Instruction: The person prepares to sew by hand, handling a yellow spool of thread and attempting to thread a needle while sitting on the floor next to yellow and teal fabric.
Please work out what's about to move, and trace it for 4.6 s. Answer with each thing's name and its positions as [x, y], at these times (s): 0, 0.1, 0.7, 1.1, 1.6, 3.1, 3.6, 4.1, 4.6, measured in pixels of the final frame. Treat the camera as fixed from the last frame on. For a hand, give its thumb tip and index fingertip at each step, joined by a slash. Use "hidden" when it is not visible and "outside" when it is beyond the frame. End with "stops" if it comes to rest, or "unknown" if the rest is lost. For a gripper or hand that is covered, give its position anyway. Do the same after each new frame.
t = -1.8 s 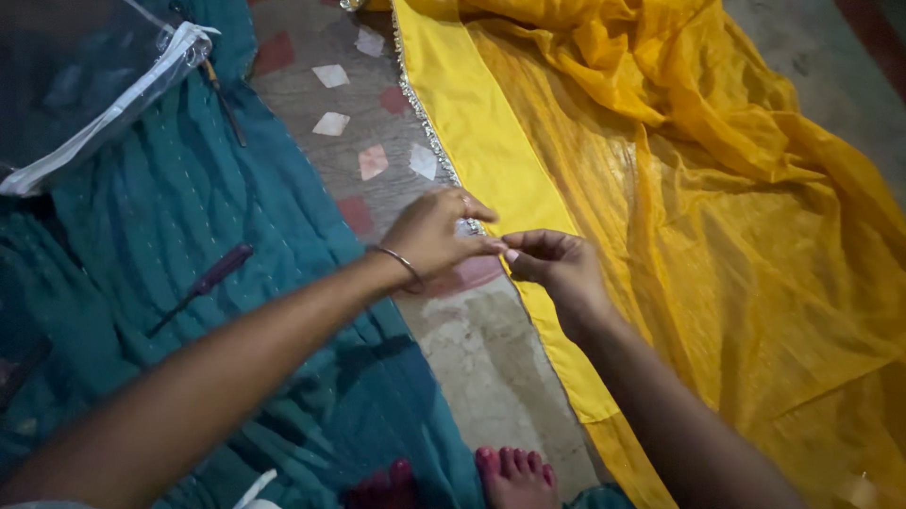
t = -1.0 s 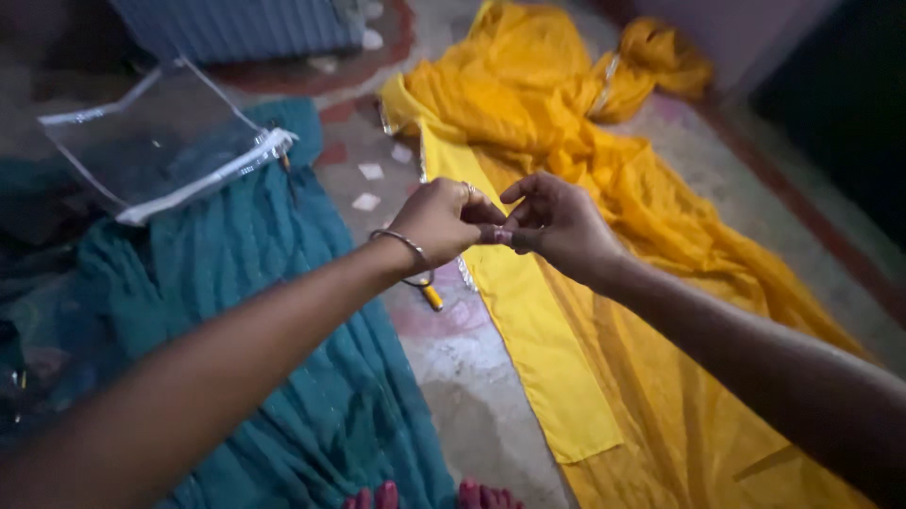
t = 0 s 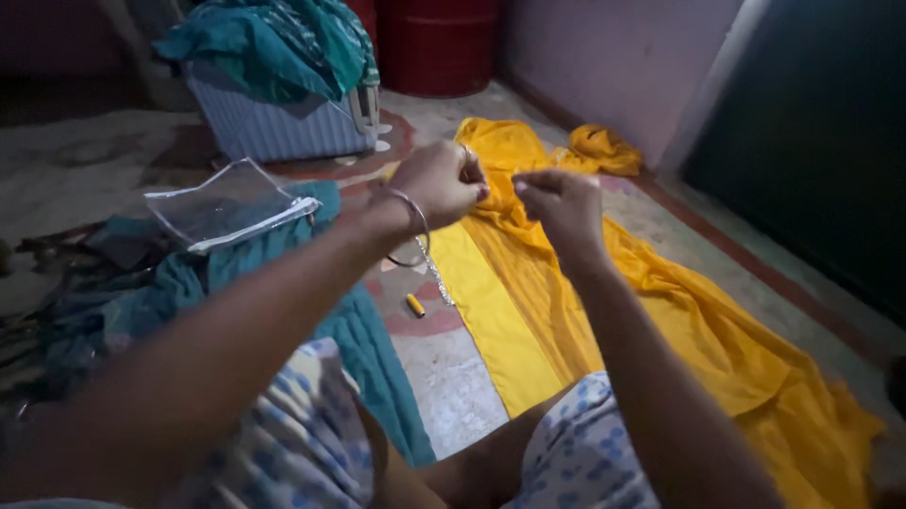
left hand: [484, 187]/[478, 182] [480, 202]/[480, 194] [461, 250]/[458, 241] [457, 254]/[457, 250] [392, 245]/[388, 249] [323, 311]/[318, 311] [460, 333]/[458, 338] [372, 283]/[370, 289] [433, 311]/[439, 308]
right hand: [520, 187]/[517, 180] [518, 208]/[513, 203] [482, 257]/[484, 247] [464, 266]/[469, 249] [467, 292]/[467, 282] [462, 362]/[462, 356] [463, 349]/[454, 323] [528, 306]/[520, 309] [471, 286]/[468, 282]

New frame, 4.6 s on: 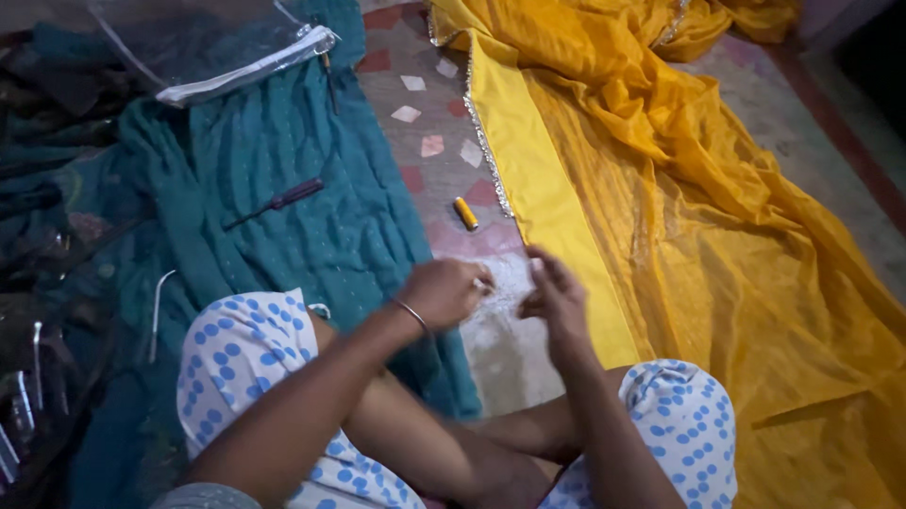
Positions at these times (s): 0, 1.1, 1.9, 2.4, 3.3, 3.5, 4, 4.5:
left hand: [484, 291]/[491, 286] [472, 268]/[465, 266] [481, 262]/[478, 271] [466, 254]/[466, 259] [503, 294]/[504, 291] [504, 296]/[501, 294] [483, 346]/[485, 346] [508, 349]/[507, 350]
right hand: [536, 267]/[530, 256] [565, 270]/[560, 284] [509, 287]/[507, 292] [517, 291]/[517, 298] [521, 294]/[515, 298] [539, 289]/[538, 294] [587, 277]/[588, 279] [581, 284]/[581, 286]

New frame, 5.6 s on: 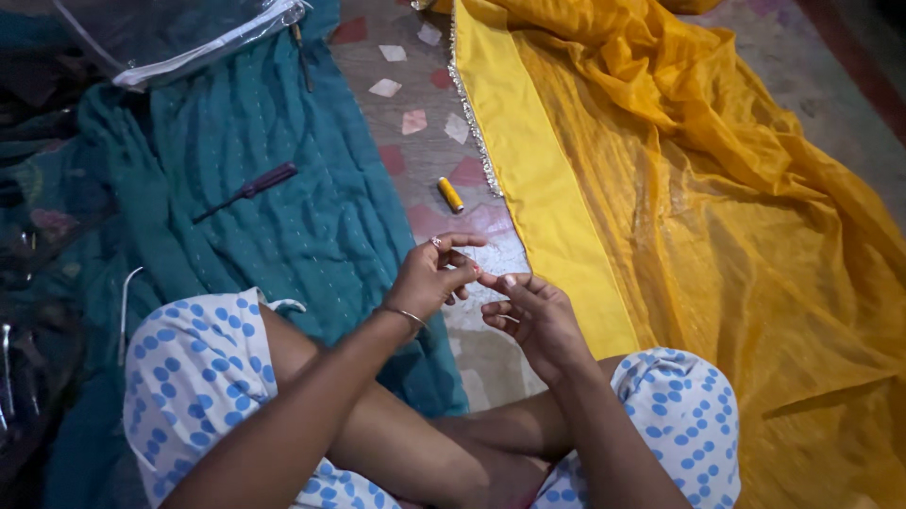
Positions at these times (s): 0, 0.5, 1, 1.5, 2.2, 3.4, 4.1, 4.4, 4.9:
left hand: [476, 270]/[480, 245] [477, 267]/[464, 232] [478, 273]/[468, 228] [476, 280]/[479, 266] [483, 271]/[482, 266] [487, 279]/[489, 272] stops

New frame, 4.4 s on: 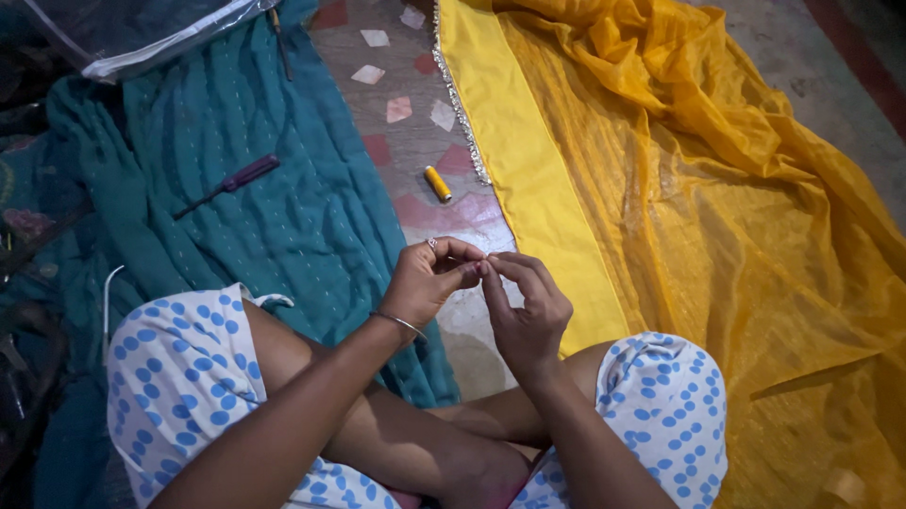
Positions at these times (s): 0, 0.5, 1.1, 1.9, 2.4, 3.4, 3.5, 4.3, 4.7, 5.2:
yellow thread spool: [437, 182] [437, 182] [437, 182] [437, 182] [437, 182] [525, 292] [551, 324] [722, 269] stops
left hand: [479, 267]/[480, 257] [479, 268]/[481, 259] [479, 270]/[479, 262] [457, 248]/[457, 242] [451, 235]/[454, 231] [273, 155]/[275, 148] [248, 152]/[249, 145] [147, 153]/[144, 150] [95, 180]/[102, 192] [295, 150]/[300, 151]
right hand: [486, 265]/[495, 261] [486, 265]/[495, 262] [478, 272]/[494, 246] [535, 240]/[532, 237] [502, 247]/[496, 255] [660, 236]/[658, 248] [666, 240]/[672, 252] [758, 281]/[768, 284] [761, 276]/[759, 277] [710, 255]/[703, 269]

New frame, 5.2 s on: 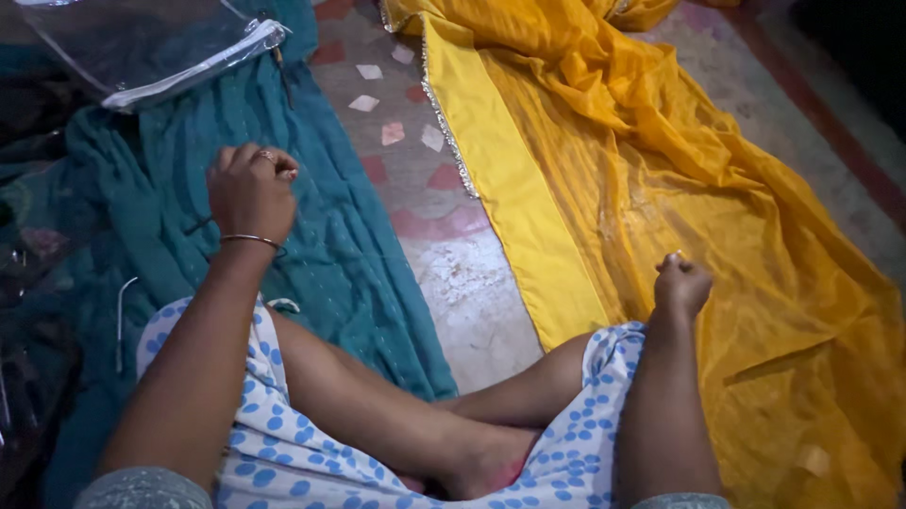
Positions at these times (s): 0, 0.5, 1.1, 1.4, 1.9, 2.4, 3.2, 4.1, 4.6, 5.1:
left hand: [292, 169]/[297, 170] [232, 169]/[227, 169] [174, 187]/[175, 178] [247, 175]/[242, 174] [425, 227]/[426, 219] [403, 220]/[403, 221] [396, 225]/[396, 220] [242, 177]/[240, 174] [148, 184]/[148, 179] [230, 183]/[231, 178]
right hand: [673, 254]/[669, 268] [731, 293]/[720, 299] [762, 308]/[747, 304] [731, 267]/[734, 264] [463, 223]/[453, 236] [601, 212]/[600, 208] [414, 216]/[410, 213] [697, 233]/[701, 240] [762, 300]/[749, 296] [691, 270]/[697, 279]

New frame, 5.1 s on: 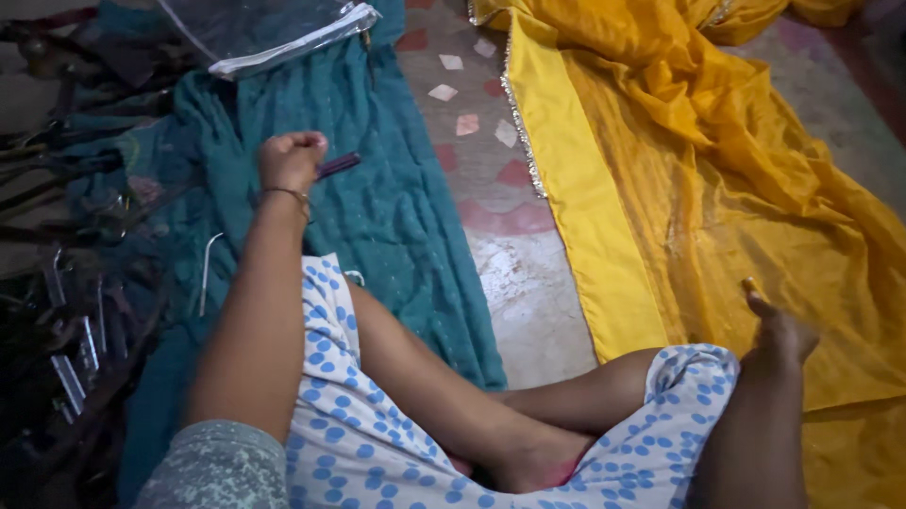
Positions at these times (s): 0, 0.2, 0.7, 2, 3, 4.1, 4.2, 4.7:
left hand: [324, 145]/[325, 142] [338, 151]/[339, 146] [355, 138]/[354, 137] [455, 176]/[455, 173] [562, 231]/[561, 234] stops
right hand: [769, 296]/[772, 306] [730, 282]/[758, 294] [430, 235]/[434, 199] [513, 209]/[518, 218] [595, 235]/[594, 232] [580, 230]/[581, 232] stops

